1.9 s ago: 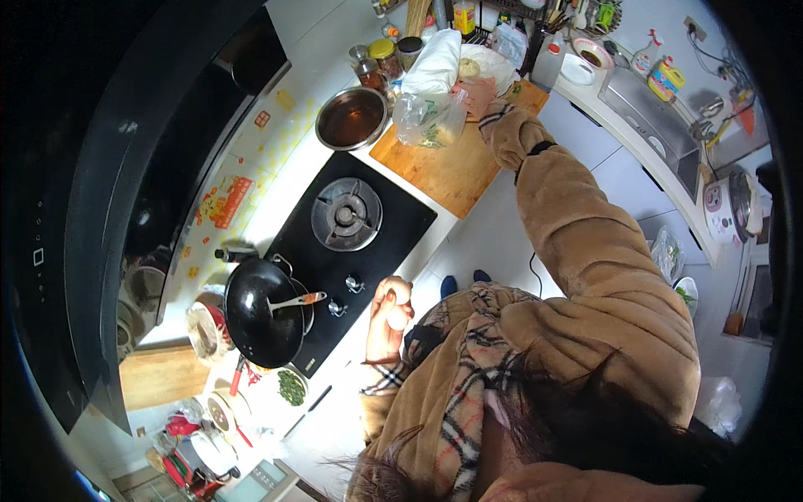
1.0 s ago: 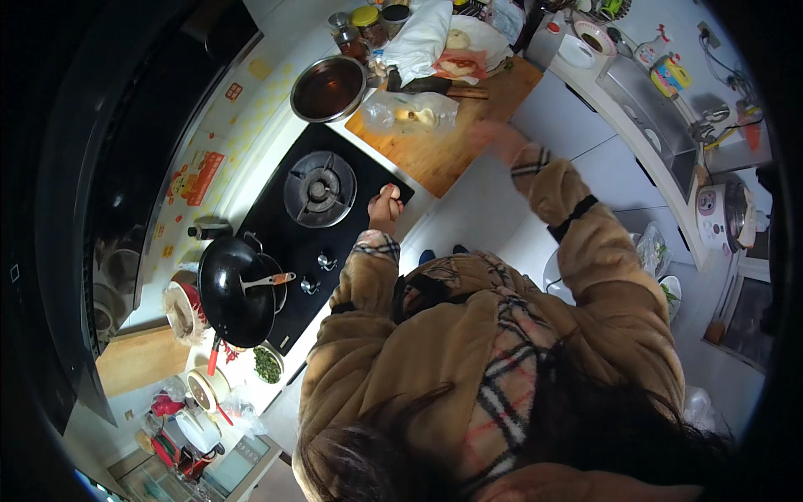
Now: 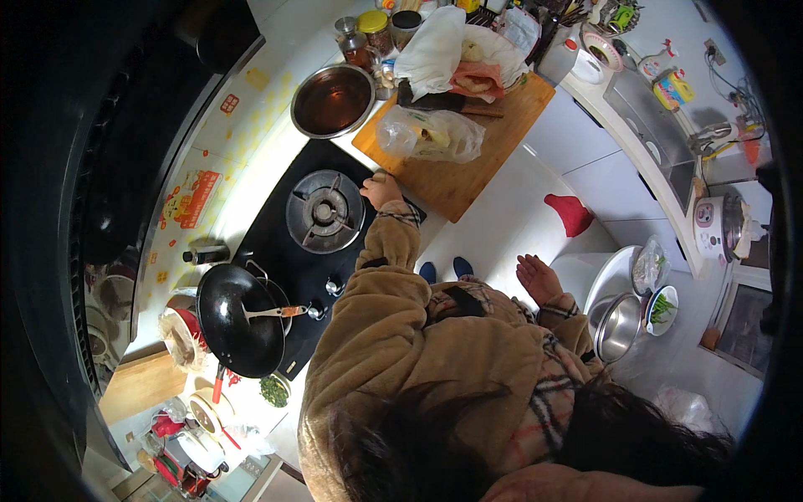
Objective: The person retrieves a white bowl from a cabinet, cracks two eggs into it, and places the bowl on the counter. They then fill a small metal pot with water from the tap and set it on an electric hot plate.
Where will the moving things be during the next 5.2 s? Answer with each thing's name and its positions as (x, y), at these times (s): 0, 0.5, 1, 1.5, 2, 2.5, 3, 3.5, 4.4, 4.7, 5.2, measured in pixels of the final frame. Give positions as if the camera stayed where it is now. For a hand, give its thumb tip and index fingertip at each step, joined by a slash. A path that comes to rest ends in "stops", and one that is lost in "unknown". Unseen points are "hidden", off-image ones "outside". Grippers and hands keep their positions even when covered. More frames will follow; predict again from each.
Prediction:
left hand: (380, 175)/(373, 181) (386, 175)/(370, 171) (383, 188)/(392, 195) (394, 189)/(381, 191) (389, 180)/(381, 186) (375, 172)/(369, 183) (372, 206)/(377, 209) (412, 279)/(413, 285) (380, 353)/(379, 352) (354, 402)/(354, 398) (329, 419)/(329, 416)
right hand: (536, 257)/(528, 257) (535, 263)/(529, 263) (528, 255)/(520, 255) (521, 256)/(515, 257) (530, 266)/(523, 265) (524, 257)/(516, 258) (522, 248)/(515, 250) (521, 242)/(515, 244) (471, 277)/(466, 282) (419, 318)/(415, 319) (349, 350)/(349, 353)

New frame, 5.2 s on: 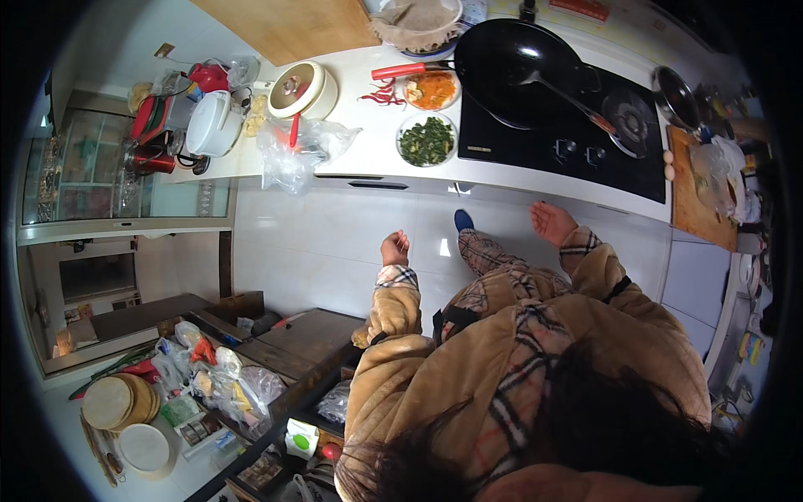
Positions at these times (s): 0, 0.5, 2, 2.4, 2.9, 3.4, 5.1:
pull-out dish drawer: (376, 184) (369, 196) (360, 242) (349, 238) (342, 235) stops
left hand: (393, 232)/(397, 230) (348, 183)/(360, 186) (361, 246)/(369, 258) (353, 240)/(359, 251) (335, 196)/(335, 191) (341, 173)/(334, 171) (280, 206)/(283, 195)
right hand: (540, 202)/(533, 204) (482, 178)/(474, 185) (428, 244)/(437, 261) (426, 232)/(431, 239) (429, 254)/(437, 260) (445, 260)/(450, 268) (378, 158)/(386, 171)

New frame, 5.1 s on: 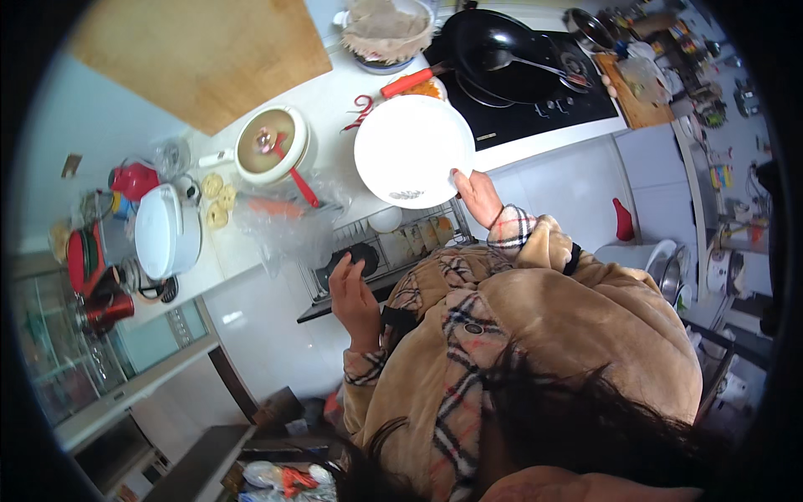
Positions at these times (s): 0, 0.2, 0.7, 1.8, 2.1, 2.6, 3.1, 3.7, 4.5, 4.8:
large white bowl: (414, 151) (436, 124) (432, 109) (540, 199) (601, 202) (632, 197) (646, 151) (621, 107) (651, 99) (651, 99)
pull-out dish drawer: (383, 280) (383, 280) (386, 231) (442, 219) hidden hidden hidden hidden hidden hidden
left hand: (359, 276)/(363, 260) (358, 270)/(365, 254) (360, 238)/(356, 218) (503, 202)/(490, 222) (574, 197)/(561, 211) (619, 184)/(608, 191) (632, 141)/(626, 147) (612, 113)/(612, 120) (636, 86)/(633, 84) (646, 76)/(649, 65)
right hand: (453, 174)/(453, 184) (473, 150)/(469, 161) (472, 132)/(459, 151) (563, 226)/(546, 243) (617, 231)/(601, 243) (642, 221)/(629, 233) (659, 171)/(648, 179) (665, 144)/(660, 145) (683, 100)/(680, 98) (648, 76)/(644, 72)

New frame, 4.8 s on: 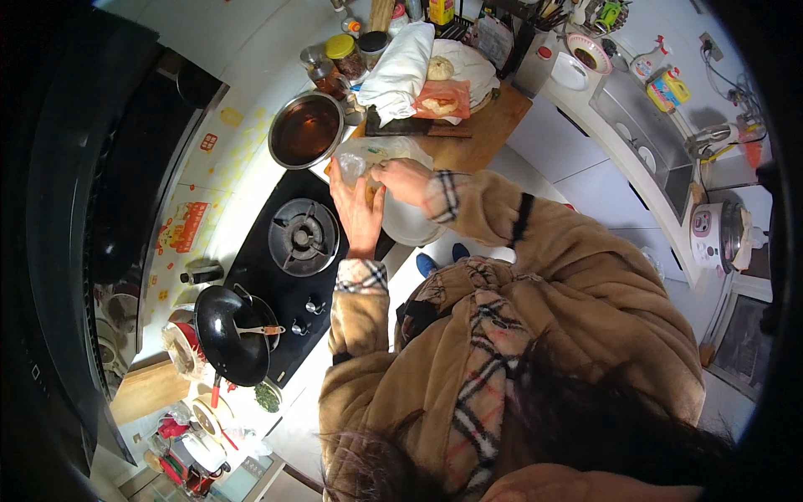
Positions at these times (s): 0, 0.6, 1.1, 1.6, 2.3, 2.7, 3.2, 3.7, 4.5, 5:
clear plastic bag with green print: (379, 158) (399, 150) (396, 150) (388, 149) (394, 156) (394, 161) (386, 162) (391, 164) (385, 155) (409, 174)
pale yellow bun piece: hidden hidden hidden (394, 155) (449, 73) (461, 75) stops
pale yellow bun piece with dark date: (387, 160) (387, 160) (387, 160) (387, 160) (387, 160) (393, 162) (416, 118) (440, 74) (460, 85) (460, 85)
left hand: (379, 191)/(367, 171) (377, 166)/(366, 148) (382, 170)/(371, 150) (366, 163)/(355, 142) (372, 179)/(353, 157) (377, 187)/(359, 163) (377, 194)/(360, 170) (366, 189)/(349, 167) (362, 191)/(348, 166) (383, 184)/(375, 156)
right hand: (388, 181)/(381, 177) (410, 158)/(416, 152) (397, 151)/(405, 145) (385, 142)/(391, 164) (454, 76)/(471, 56) (403, 168)/(401, 165) (386, 172)/(382, 163) (433, 92)/(438, 70) (424, 161)/(420, 125) (456, 171)/(451, 164)

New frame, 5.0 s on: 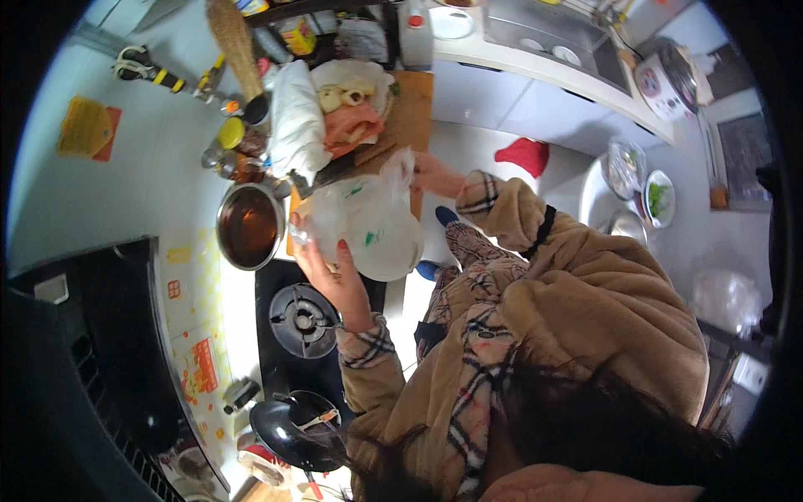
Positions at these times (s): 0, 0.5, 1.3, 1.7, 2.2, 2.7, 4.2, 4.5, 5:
clear plastic bag with green print: (358, 213) (478, 178) (631, 306) (680, 428) (723, 428) hidden hidden hidden hidden
large white bowl: (388, 247) (388, 247) (388, 247) (388, 247) (388, 247) (388, 247) (382, 223) (379, 217) (380, 226)
left hand: (337, 244)/(313, 223) (407, 232)/(388, 209) (561, 290)/(559, 271) (585, 308)/(590, 296) (552, 315)/(557, 310) (520, 299)/(523, 289) (392, 257)/(399, 259) (394, 250)/(403, 250) (396, 261)/(405, 261)
right hand: (399, 183)/(390, 179) (522, 173)/(511, 175) (644, 332)/(640, 324) (650, 465)/(657, 456) (714, 433)/(716, 438) (722, 396)/(735, 392) (510, 180)/(505, 173) (464, 169)/(457, 157) (401, 159)/(393, 148)

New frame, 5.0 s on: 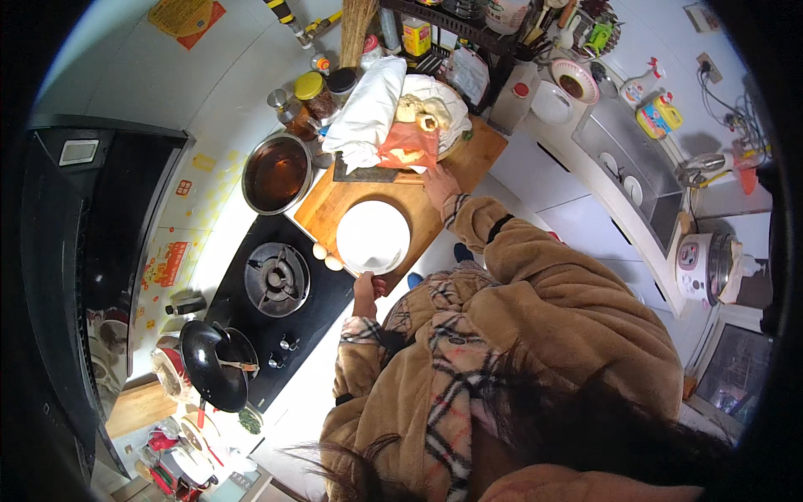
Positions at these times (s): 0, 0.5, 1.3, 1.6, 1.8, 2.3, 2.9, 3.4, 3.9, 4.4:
large white bowl: (373, 236) (371, 244) (374, 217) (373, 212) stops
cleaver with wooden handle: (379, 174) (399, 190) (599, 165) (650, 68) (648, 35) outside outside outside outside (579, 6)
left hand: (370, 271)/(377, 276) (365, 279)/(373, 283) (366, 251)/(372, 257) (363, 254)/(369, 257) (361, 254)/(370, 257) (366, 264)/(372, 264) (370, 274)/(375, 272) (376, 283)/(381, 282) (381, 289)/(384, 288) (394, 296)/(398, 294)
right hand: (425, 191)/(425, 177) (436, 220)/(440, 205) (629, 185)/(623, 178) (675, 85)/(667, 83) (663, 23)/(659, 27) outside outside outside outside outside

